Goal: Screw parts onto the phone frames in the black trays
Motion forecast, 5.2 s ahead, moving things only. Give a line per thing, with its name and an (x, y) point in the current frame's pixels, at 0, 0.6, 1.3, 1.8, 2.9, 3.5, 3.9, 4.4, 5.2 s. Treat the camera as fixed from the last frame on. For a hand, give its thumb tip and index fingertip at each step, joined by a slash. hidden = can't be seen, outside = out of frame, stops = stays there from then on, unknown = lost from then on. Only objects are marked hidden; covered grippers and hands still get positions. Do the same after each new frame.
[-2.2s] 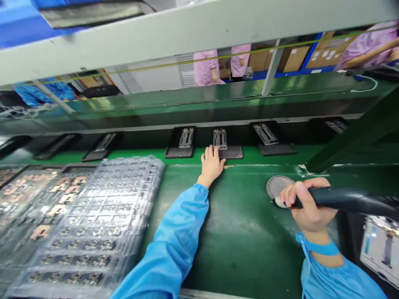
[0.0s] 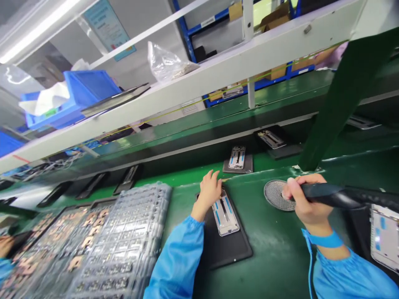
dark electric screwdriver: (327, 194) (323, 170) (347, 178) (350, 180) (339, 183) (339, 183) (338, 183) (344, 180) (345, 178)
round metal screw dish: (280, 195) (280, 195) (284, 195) (272, 188) (273, 187) (268, 178) (269, 179) (277, 197) (277, 193)
black tray with phone frame: (223, 228) (239, 242) stops
left hand: (220, 179)/(219, 171) (232, 207)/(235, 199) (291, 221)/(285, 175) (275, 213)/(267, 166) (283, 211)/(269, 167) (282, 202)/(263, 163) (281, 199)/(259, 162) (275, 222)/(281, 181) (271, 211)/(286, 178)
right hand: (286, 181)/(297, 186) (287, 165)/(300, 171) (319, 160)/(331, 168) (322, 161)/(334, 172) (312, 165)/(327, 174) (310, 166)/(324, 175) (310, 166)/(326, 174) (316, 163)/(329, 172) (317, 160)/(329, 170)

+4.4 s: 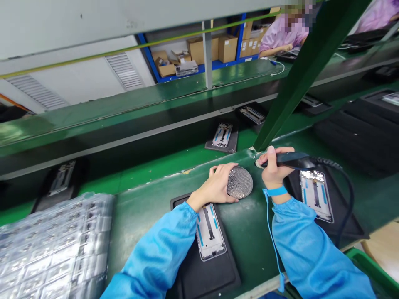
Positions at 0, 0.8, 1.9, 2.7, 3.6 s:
dark electric screwdriver: (288, 159) (289, 157) (252, 209) (229, 225) (223, 201)
black tray with phone frame: (206, 244) (206, 244) (210, 259) (210, 260) (214, 260)
left hand: (236, 204)/(239, 165) (232, 195)/(243, 162) (226, 232)/(224, 221) (224, 234)/(228, 233) (209, 212)/(207, 197)
right hand: (270, 147)/(276, 153) (272, 144)/(276, 151) (238, 216)/(240, 214) (226, 245)/(226, 236) (205, 207)/(214, 204)

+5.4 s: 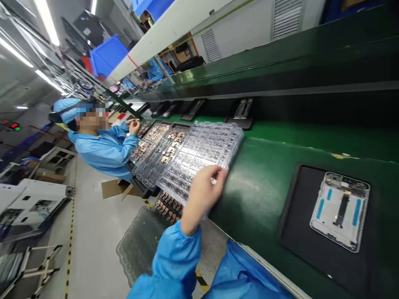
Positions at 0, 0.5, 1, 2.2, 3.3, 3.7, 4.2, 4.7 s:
black tray with phone frame: (330, 220) (330, 220) (330, 220) (322, 209) (341, 203) stops
small dark circuit board: hidden (189, 186) (349, 222) (350, 216) (368, 209) (361, 212) (355, 212) (351, 213)
left hand: (226, 174)/(226, 180) (195, 172)/(186, 178) (340, 228)/(332, 226) (326, 231)/(333, 198) (334, 224)/(345, 201) (336, 226)/(352, 205) (341, 229)/(357, 207) (342, 228)/(356, 207)

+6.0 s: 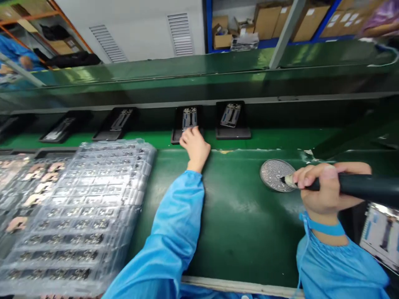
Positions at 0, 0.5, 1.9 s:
dark electric screwdriver: (329, 183) (344, 172) (261, 158)
black tray with phone frame: (188, 123) (194, 121) (219, 226)
left hand: (201, 142)/(200, 129) (192, 139)/(198, 134) (224, 189)/(226, 178)

